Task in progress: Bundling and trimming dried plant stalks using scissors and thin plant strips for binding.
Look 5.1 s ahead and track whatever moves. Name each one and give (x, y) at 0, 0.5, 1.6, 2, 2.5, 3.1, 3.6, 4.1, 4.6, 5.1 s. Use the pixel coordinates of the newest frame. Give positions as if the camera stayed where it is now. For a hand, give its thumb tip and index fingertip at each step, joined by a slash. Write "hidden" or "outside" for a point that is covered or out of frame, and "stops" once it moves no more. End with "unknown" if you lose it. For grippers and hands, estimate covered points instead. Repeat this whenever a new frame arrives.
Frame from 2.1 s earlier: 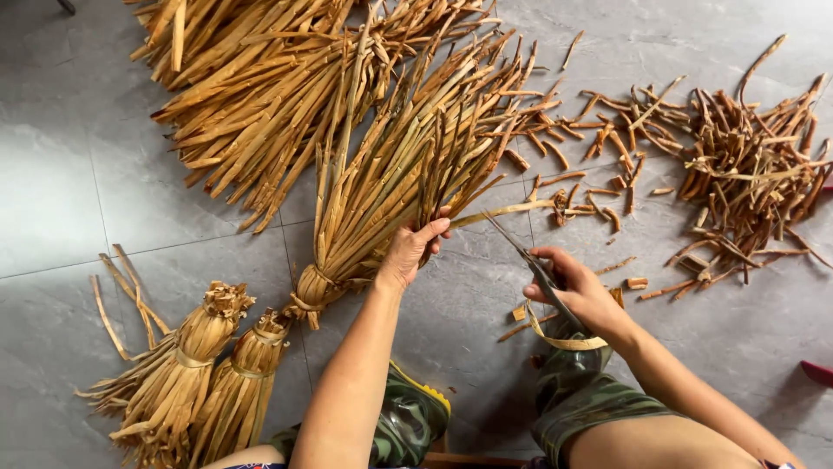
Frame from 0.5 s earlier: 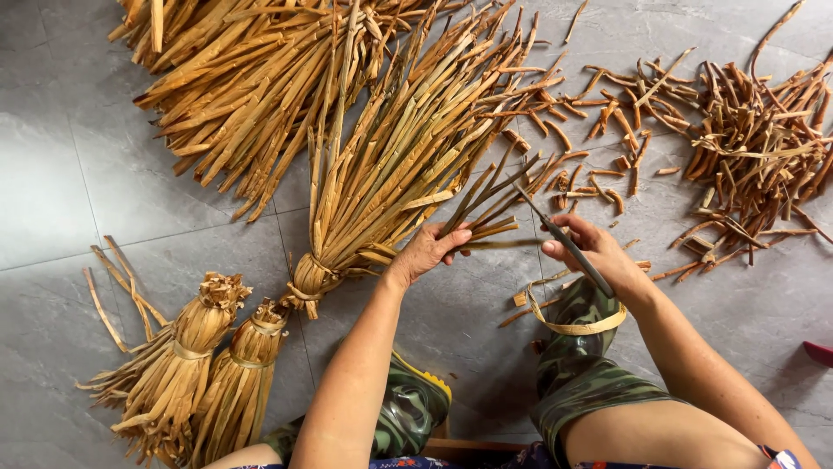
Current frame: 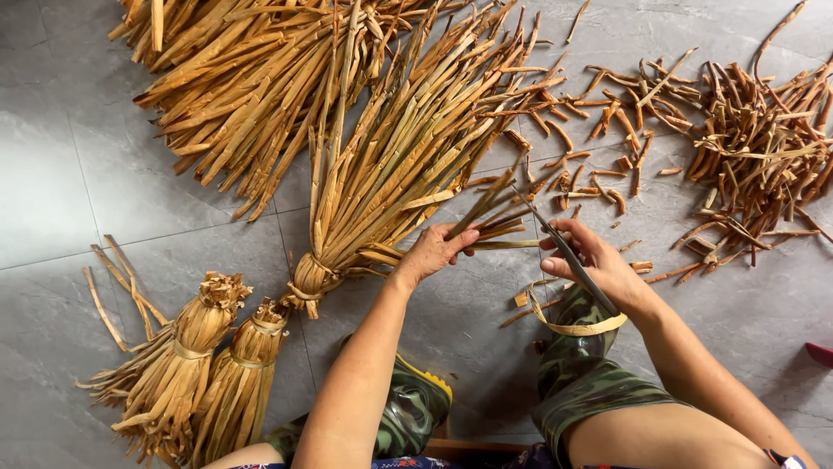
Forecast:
black-handled scissors: (560, 242) (587, 236) (561, 237) (648, 234) (606, 236) (542, 237) (549, 227) (584, 209) (565, 218) (550, 240)
left hand: (478, 234)/(480, 232) (466, 226)/(472, 230) (499, 271)/(490, 234) (442, 189)/(424, 151) (433, 197)/(431, 193) (432, 183)/(435, 192) (441, 191)/(442, 197) (441, 198)/(445, 202) (443, 202)/(444, 215) (458, 204)/(460, 216)
right hand: (545, 266)/(551, 228) (565, 240)/(567, 226) (557, 244)/(560, 226) (645, 222)/(646, 220) (596, 247)/(595, 227) (531, 258)/(535, 220) (535, 247)/(531, 221) (566, 231)/(576, 194) (560, 237)/(555, 208) (545, 261)/(558, 213)

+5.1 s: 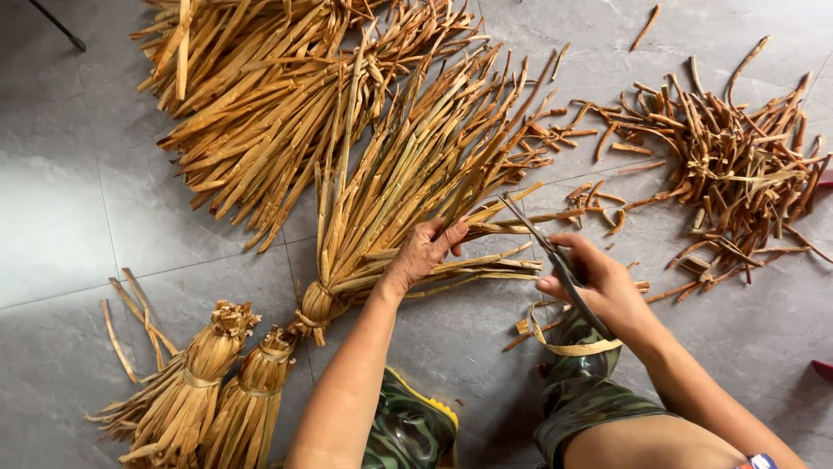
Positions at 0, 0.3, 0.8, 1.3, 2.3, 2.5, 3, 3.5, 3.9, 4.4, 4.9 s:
black-handled scissors: (552, 255) (536, 254) (586, 227) (598, 237) (580, 240) (524, 294) (545, 282) (548, 272) (525, 257) (543, 250) (533, 256)
left hand: (463, 224)/(466, 236) (470, 230)/(471, 234) (468, 237)/(472, 245) (482, 252)/(480, 261) (447, 241)/(426, 217) (445, 248)/(437, 227) (484, 248)/(484, 236) (453, 225)/(462, 223) (461, 231)/(467, 234) (462, 230)/(469, 239) (464, 229)/(471, 231)
right hand: (547, 275)/(559, 230) (521, 270)/(530, 237) (575, 240)/(576, 213) (587, 256)/(592, 216) (575, 245)/(580, 221) (533, 301)/(536, 270) (545, 300)/(543, 278) (547, 290)/(537, 282) (521, 272)/(512, 265) (532, 264)/(533, 242) (524, 285)/(538, 249)

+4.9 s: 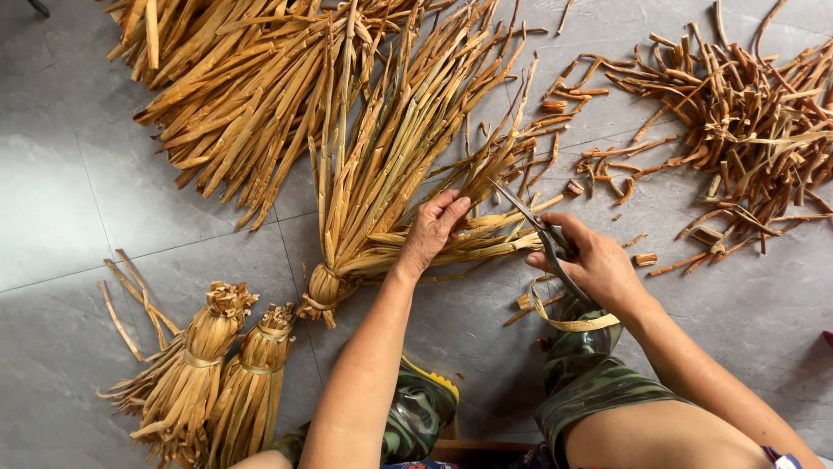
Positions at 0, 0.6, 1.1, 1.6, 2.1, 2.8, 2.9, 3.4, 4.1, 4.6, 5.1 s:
black-handled scissors: (539, 231) (529, 230) (519, 231) (599, 217) (565, 218) (628, 200) (604, 217) (583, 222) (589, 242) (548, 230) (544, 222)
left hand: (465, 203)/(473, 205) (469, 209)/(472, 208) (474, 214)/(478, 208) (473, 219)/(477, 210) (476, 228)/(477, 212) (472, 232)/(475, 220) (473, 234)/(476, 222) (460, 234)/(465, 225) (434, 207)/(436, 195) (430, 211)/(431, 201) (446, 216)/(448, 205)
right hand: (529, 261)/(544, 222) (523, 262)/(541, 218) (524, 263)/(531, 221) (583, 243)/(588, 206) (549, 233)/(553, 204) (611, 212)/(604, 195) (601, 218)/(590, 200) (577, 223)/(563, 212) (589, 250)/(572, 239) (548, 227)/(531, 235) (545, 228)/(533, 225)

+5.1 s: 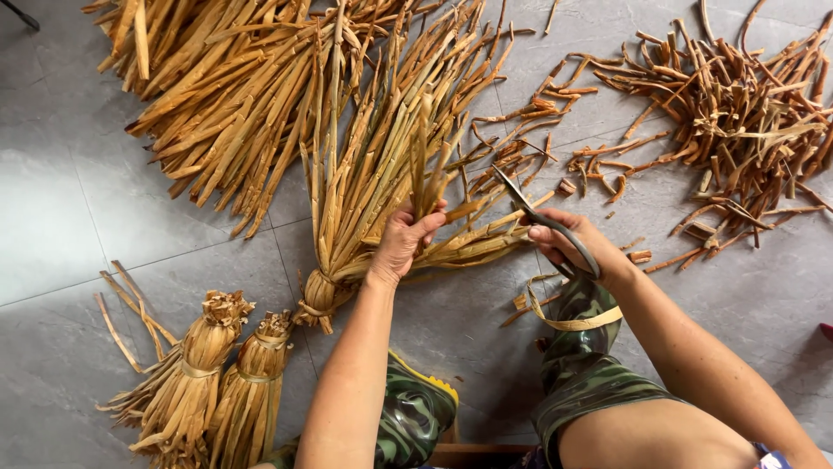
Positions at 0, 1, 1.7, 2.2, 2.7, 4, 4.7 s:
black-handled scissors: (538, 220) (560, 229) (587, 250) (541, 238) (549, 239) (567, 258) (543, 233)
left hand: (440, 216)/(442, 206) (472, 202)/(444, 175) (459, 210)/(470, 210) (466, 219)/(474, 222) (478, 233)/(479, 230) (444, 192)/(446, 196) (443, 196)/(445, 198)
right hand: (538, 226)/(527, 224) (554, 231)/(560, 209) (571, 254)/(574, 225) (526, 251)/(534, 219) (534, 246)/(534, 222) (554, 261)/(559, 234) (531, 252)/(539, 221)

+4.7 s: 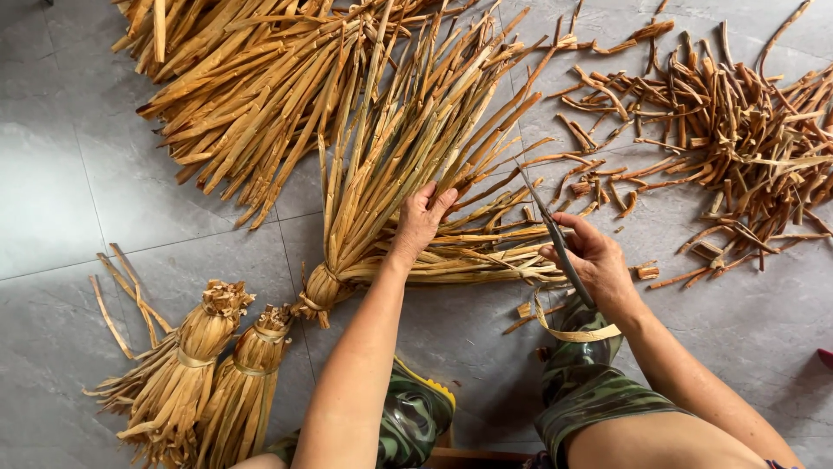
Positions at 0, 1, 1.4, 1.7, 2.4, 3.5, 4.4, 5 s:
black-handled scissors: (554, 234) (519, 255) (522, 246) (516, 250) (512, 248) (592, 220) (581, 194) (566, 202)
left hand: (455, 192)/(455, 194) (448, 194)/(453, 193) (452, 198)/(453, 197) (455, 198)/(456, 198) (454, 203)/(454, 201) (455, 203)/(462, 194) (468, 230)/(465, 218) (477, 256)/(465, 237)
right hand: (542, 253)/(550, 222) (508, 270)/(513, 241) (511, 258)/(509, 240) (506, 263)/(507, 239) (504, 269)/(509, 239) (579, 230)/(580, 196) (575, 191)/(562, 188) (558, 205)/(556, 188)

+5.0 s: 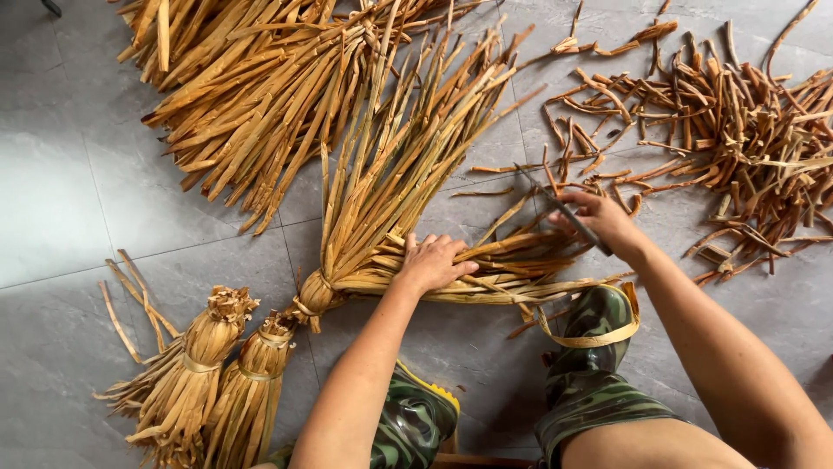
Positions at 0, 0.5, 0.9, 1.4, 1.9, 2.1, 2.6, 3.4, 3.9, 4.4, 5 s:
black-handled scissors: (568, 212) (548, 234) (518, 268) (578, 276) (547, 228) (546, 227) (542, 222) (533, 244) (522, 238) (518, 238) (549, 208)
long fanned bundle of dried stalks tied at one end: (393, 201) (388, 207) (396, 216) (397, 230) stops
left hand: (479, 266)/(468, 247) (435, 192)/(402, 153) (429, 216)/(424, 194) (420, 206)/(430, 215) (426, 213)/(428, 210) (431, 216)/(431, 207) (437, 226)/(436, 215) (430, 220)/(434, 220) (432, 222)/(435, 219) (433, 222)/(433, 222) (432, 229)/(438, 225)
right hand: (559, 215)/(557, 198) (540, 243)/(545, 222) (521, 284)/(522, 259) (572, 294)/(570, 264) (536, 252)/(540, 217) (536, 244)/(536, 210) (528, 236)/(532, 207) (526, 263)/(524, 229) (516, 262)/(523, 223) (513, 260)/(515, 227) (539, 224)/(538, 192)

